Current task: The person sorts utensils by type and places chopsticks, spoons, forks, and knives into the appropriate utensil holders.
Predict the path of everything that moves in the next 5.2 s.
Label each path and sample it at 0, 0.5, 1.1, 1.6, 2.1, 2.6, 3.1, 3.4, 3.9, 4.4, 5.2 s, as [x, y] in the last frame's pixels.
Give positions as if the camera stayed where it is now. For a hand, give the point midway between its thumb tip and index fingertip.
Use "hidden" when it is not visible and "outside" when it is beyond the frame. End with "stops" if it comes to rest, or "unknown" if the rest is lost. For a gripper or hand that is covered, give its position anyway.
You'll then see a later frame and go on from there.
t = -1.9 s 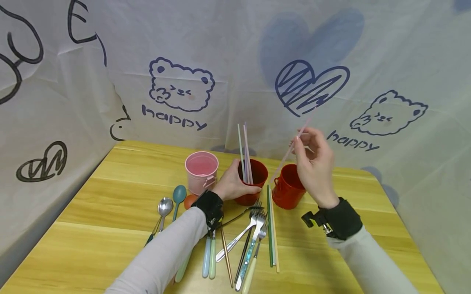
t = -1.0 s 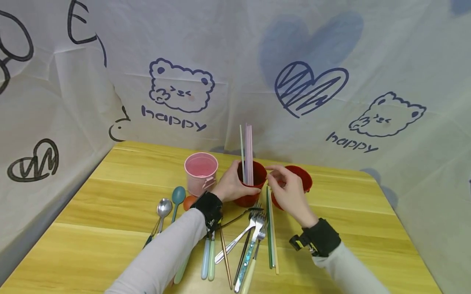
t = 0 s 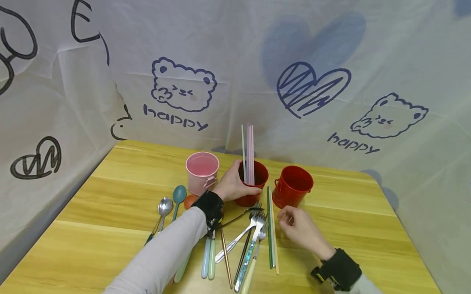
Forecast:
yellow chopstick: [274, 231] [274, 231] [275, 231] [280, 233] [286, 234] [287, 231] [287, 230] [284, 223] [284, 202] [285, 174] [282, 138]
right hand: [276, 217] [273, 218] [273, 223] [273, 224] [277, 224] [279, 223] [278, 220] [277, 213] [277, 196] [276, 173] [273, 141]

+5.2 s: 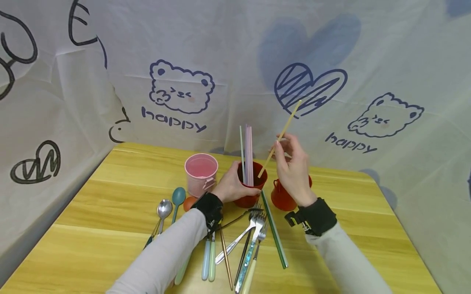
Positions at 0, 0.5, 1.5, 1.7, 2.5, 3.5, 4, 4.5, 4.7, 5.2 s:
yellow chopstick: [280, 139] [258, 156] stops
pale mint chopstick: [275, 229] [275, 229] [275, 229] [275, 229] [275, 229] [280, 230] [282, 227] [281, 225] [282, 222] [280, 211]
right hand: [272, 141] [263, 158] [267, 194] [268, 201] [269, 213] [272, 220] [274, 219] [275, 216] [274, 213] [274, 204]

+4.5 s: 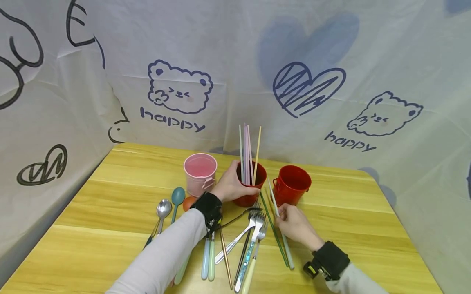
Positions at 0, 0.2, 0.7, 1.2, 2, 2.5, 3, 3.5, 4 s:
pale mint chopstick: [280, 224] [281, 221] [279, 210] [279, 191] [279, 143] [264, 151] [263, 158] stops
right hand: [274, 215] [274, 212] [273, 203] [272, 186] [271, 146] [263, 147] [261, 171] [262, 192] [268, 211]

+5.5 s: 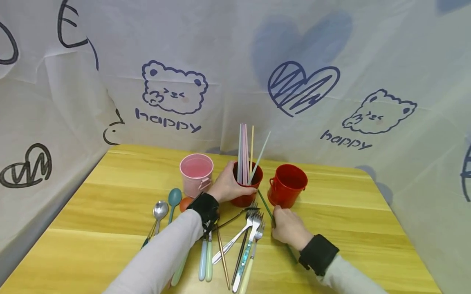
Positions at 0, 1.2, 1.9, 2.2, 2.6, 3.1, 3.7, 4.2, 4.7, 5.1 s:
dark green chopstick: [277, 227] [274, 230] [274, 223] [271, 207] [272, 190] [270, 161] [277, 141] [274, 139] [259, 157] [259, 157]
right hand: [272, 221] [268, 223] [268, 215] [268, 205] [268, 191] [265, 164] [269, 151] [267, 149] [264, 153] [266, 164]

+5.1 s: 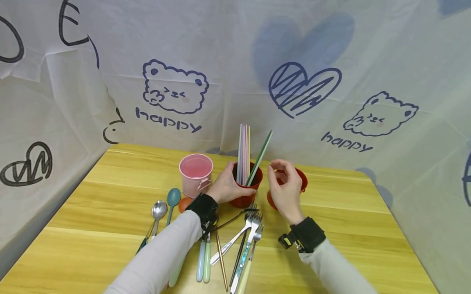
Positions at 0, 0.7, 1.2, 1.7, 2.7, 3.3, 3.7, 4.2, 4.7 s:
gold fork: [220, 251] [220, 251] [220, 251] [220, 251] [220, 251] [222, 253] [223, 254] [222, 238] [225, 230]
left hand: [246, 176] [246, 176] [246, 175] [235, 181] [224, 223] [219, 225] [221, 226] [221, 219] [225, 213]
right hand: [266, 165] [287, 176] [309, 186] [303, 179] [287, 181] stops

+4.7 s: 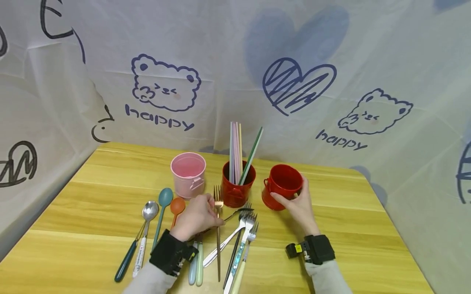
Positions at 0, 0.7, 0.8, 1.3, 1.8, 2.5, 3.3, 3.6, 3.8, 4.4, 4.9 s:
gold fork: [218, 231] [223, 224] [224, 222] [250, 204] [277, 166] [287, 180] [295, 178] stops
left hand: [219, 214] [226, 212] [229, 211] [255, 190] [280, 157] [286, 173] [238, 202] [226, 213] [225, 216] [223, 217] [218, 221]

